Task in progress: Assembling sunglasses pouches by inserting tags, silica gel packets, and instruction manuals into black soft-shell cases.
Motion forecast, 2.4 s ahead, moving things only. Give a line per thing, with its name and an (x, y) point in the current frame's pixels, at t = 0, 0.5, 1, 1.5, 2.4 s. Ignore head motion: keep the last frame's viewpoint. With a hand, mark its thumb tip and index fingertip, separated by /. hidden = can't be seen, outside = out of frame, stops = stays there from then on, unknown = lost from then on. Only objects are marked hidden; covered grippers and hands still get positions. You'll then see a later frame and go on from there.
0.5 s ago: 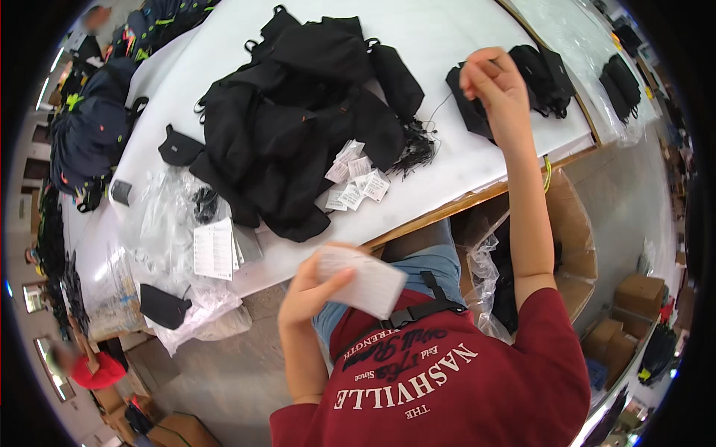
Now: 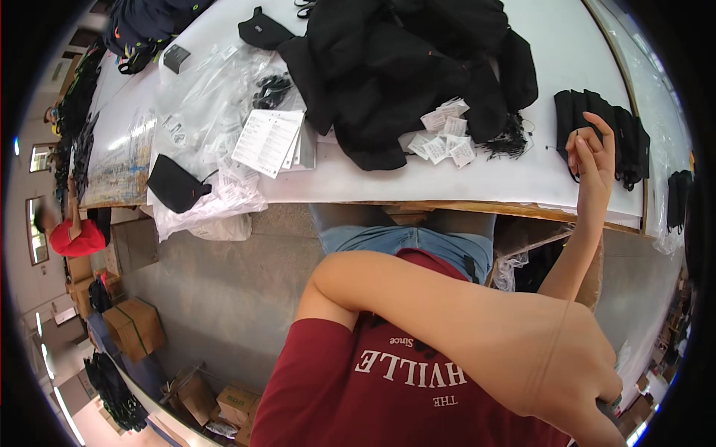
white instruction leaflet with black hang tag: (609, 411) (429, 201) (430, 195) (431, 205) (447, 210)
thin black tag string: (574, 168) (466, 176) (457, 190) stops
right hand: (577, 138)/(580, 113) (461, 196)/(468, 168) (461, 196)/(471, 174) (453, 199)/(461, 185) (462, 199)/(459, 201)

